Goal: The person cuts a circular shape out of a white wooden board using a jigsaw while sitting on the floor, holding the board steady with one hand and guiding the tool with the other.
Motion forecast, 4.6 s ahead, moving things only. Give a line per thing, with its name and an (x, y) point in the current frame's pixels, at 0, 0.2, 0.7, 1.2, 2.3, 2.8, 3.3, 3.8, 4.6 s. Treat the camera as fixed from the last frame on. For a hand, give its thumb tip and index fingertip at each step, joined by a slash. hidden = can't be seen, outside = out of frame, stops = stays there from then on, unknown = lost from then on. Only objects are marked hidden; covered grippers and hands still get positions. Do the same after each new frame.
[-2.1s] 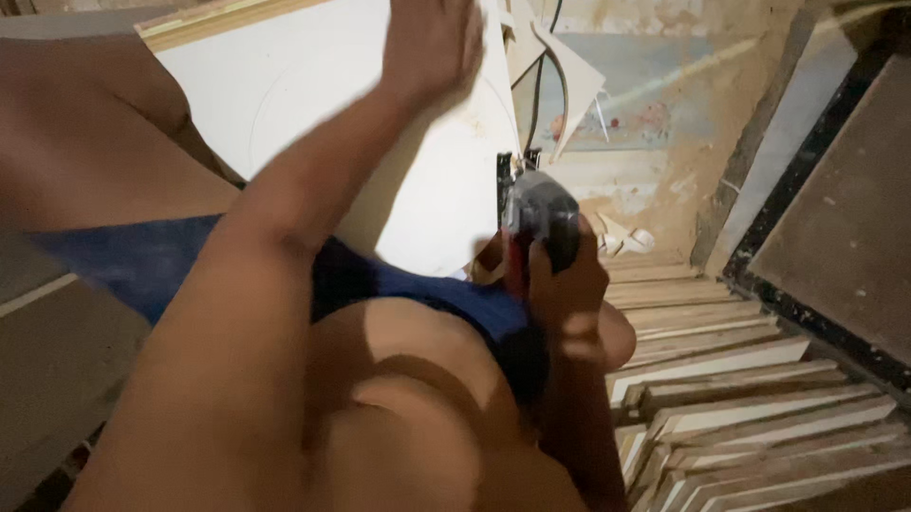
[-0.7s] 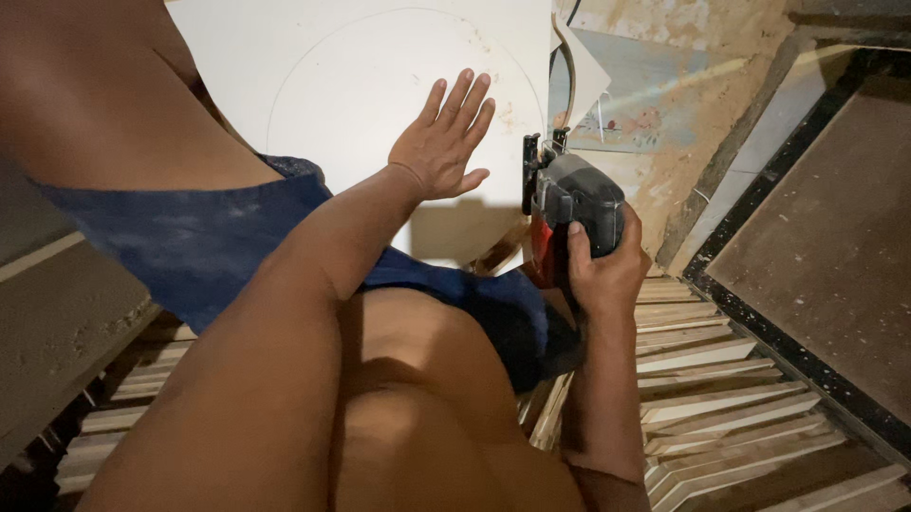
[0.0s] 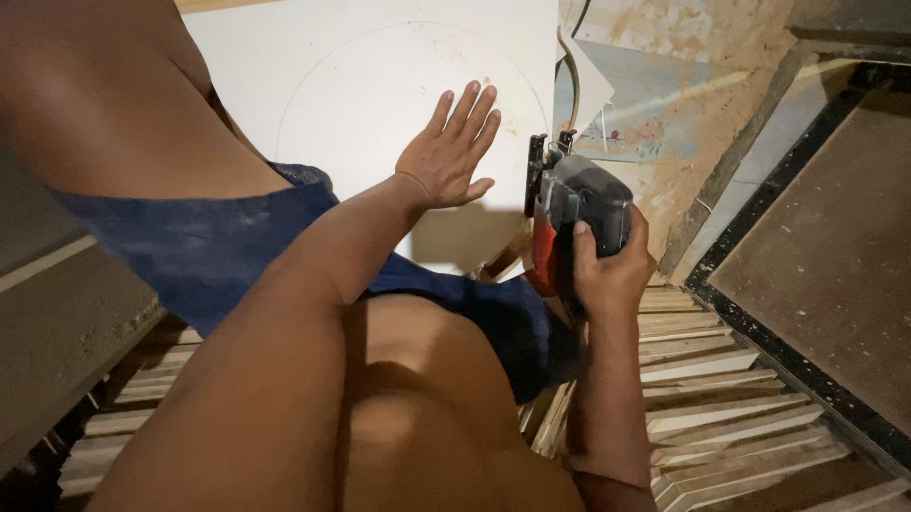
black and red jigsaw: (578, 209) (578, 199) (576, 225) (584, 209) (584, 190) (586, 178) (585, 164) (582, 148) (578, 129)
right hand: (585, 225)/(624, 204) (583, 211)/(626, 192) (582, 247)/(623, 220) (590, 232)/(628, 201) (596, 215)/(632, 184) (599, 204)/(636, 168) (598, 191)/(634, 153) (598, 176)/(631, 135) (594, 153)/(623, 109)

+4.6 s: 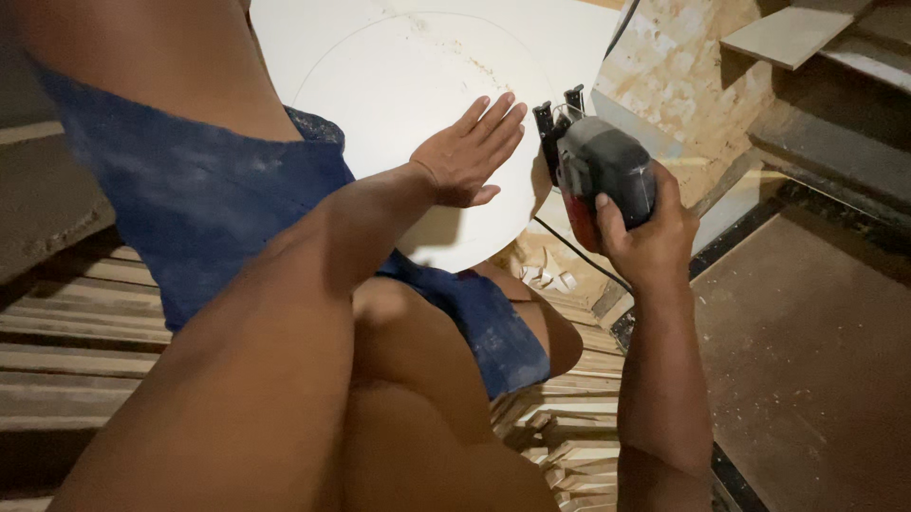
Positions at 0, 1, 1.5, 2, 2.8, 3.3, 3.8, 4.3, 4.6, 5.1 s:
black and red jigsaw: (598, 171) (605, 173) (570, 270) (545, 277) (548, 266) (551, 261) (557, 257) (560, 252) (563, 247) (567, 239)
white wooden board with drawn circle: (424, 128) (431, 123) hidden hidden (442, 139) (444, 136) stops
left hand: (496, 191)/(522, 128) (489, 43)/outside unknown
right hand: (607, 197)/(643, 165) (610, 206)/(644, 171) (563, 285)/(596, 267) (543, 303)/(579, 284) (549, 289)/(588, 277) (553, 283)/(590, 271) (559, 277)/(596, 265) (564, 273)/(599, 260) (566, 269)/(602, 255) (570, 264)/(608, 248)

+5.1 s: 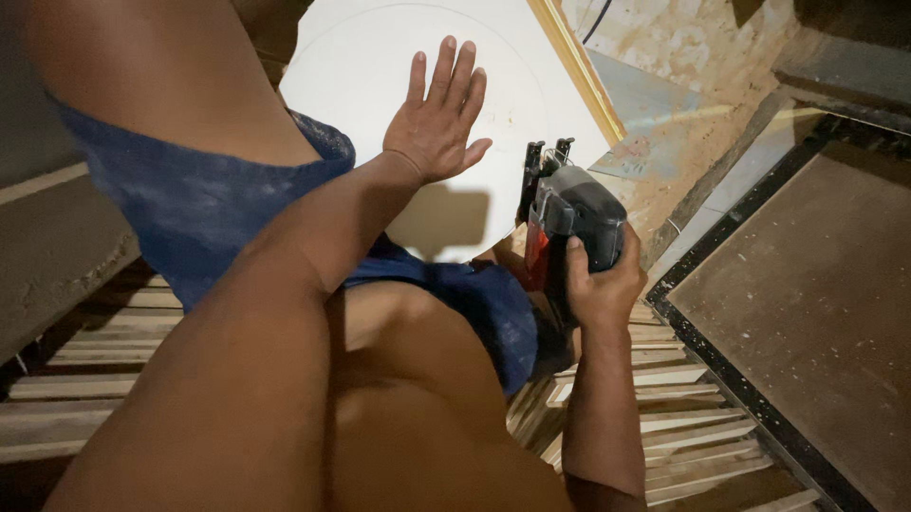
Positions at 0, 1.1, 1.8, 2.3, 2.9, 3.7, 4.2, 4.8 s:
black and red jigsaw: (572, 216) (580, 196) (584, 181) (587, 170) (588, 158) (588, 141) (587, 131) (576, 126)
right hand: (579, 242)/(617, 220) (587, 223)/(626, 196) (593, 209)/(627, 180) (599, 199)/(633, 166) (603, 186)/(635, 151) (602, 171)/(633, 133) (603, 162)/(633, 120) (587, 148)/(624, 116)

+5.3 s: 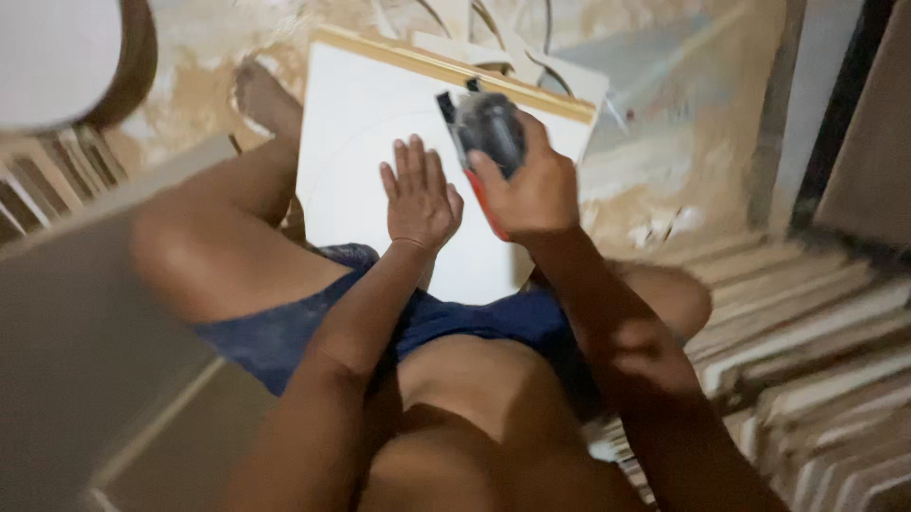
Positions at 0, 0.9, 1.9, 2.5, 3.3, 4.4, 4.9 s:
black and red jigsaw: (487, 146) (486, 107) (465, 64) (466, 66) (480, 101) (571, 260) (548, 272)
white wooden board with drawn circle: (424, 178) (435, 162) (428, 148) (428, 171) (433, 184) hidden (418, 194)
left hand: (454, 191)/(434, 151) (441, 201)/(423, 149) (438, 197)/(425, 153) (440, 186)/(420, 144) (304, 130)/(297, 134) unknown
right hand: (481, 155)/(517, 117) (461, 129)/(499, 92) (435, 91)/(478, 65) (444, 80)/(481, 55) (479, 103)/(503, 50) (580, 289)/(615, 246) (550, 294)/(592, 264)

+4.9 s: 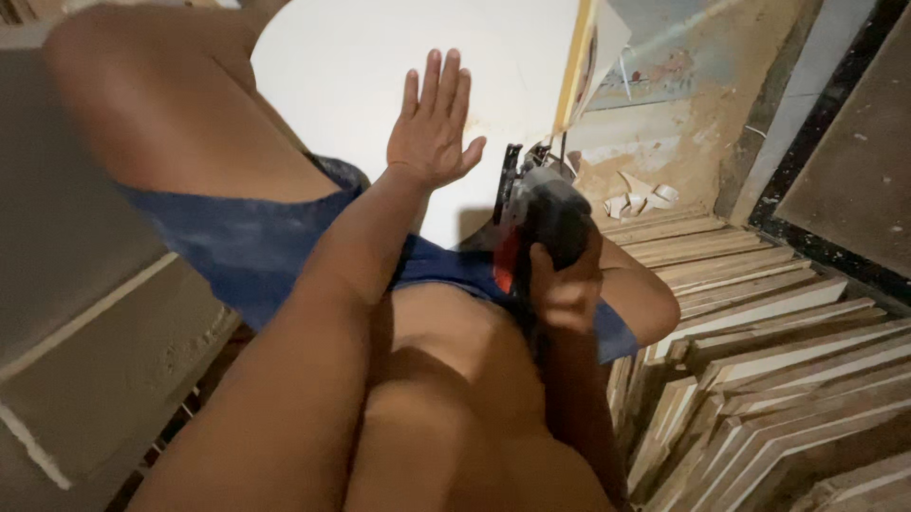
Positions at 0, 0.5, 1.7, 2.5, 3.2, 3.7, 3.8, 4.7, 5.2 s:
black and red jigsaw: (542, 220) (542, 215) (546, 196) (552, 183) (555, 169) (557, 159) (557, 157) (561, 142) (561, 133)
white wooden board with drawn circle: (413, 111) (403, 117) (401, 103) (398, 95) (394, 91) (396, 91) (394, 89) (400, 96) (399, 95)
right hand: (541, 244)/(587, 219) (548, 242)/(588, 219) (554, 225)/(593, 198) (558, 210)/(597, 187) (563, 195)/(602, 169) (565, 185)/(609, 156) (566, 184)/(608, 154) (571, 167)/(611, 136) (574, 160)/(610, 124)

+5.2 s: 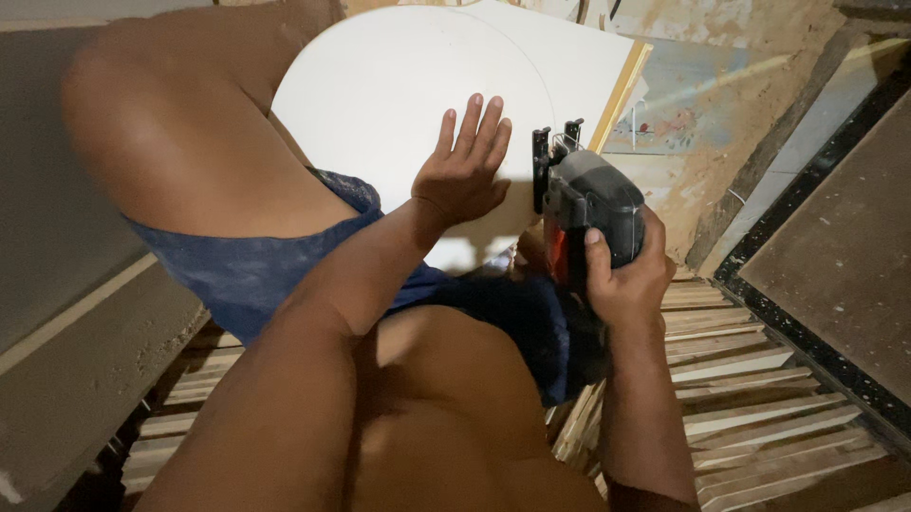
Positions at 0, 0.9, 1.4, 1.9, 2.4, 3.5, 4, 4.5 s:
black and red jigsaw: (589, 205) (592, 185) (593, 173) (593, 163) (592, 154) (593, 139) (582, 132) (582, 125)
right hand: (598, 235)/(636, 207) (605, 210)/(639, 182) (608, 198)/(641, 170) (607, 187)/(640, 155) (606, 179)/(641, 143) (609, 163)/(642, 124) (600, 162)/(634, 121) (599, 155)/(630, 113)

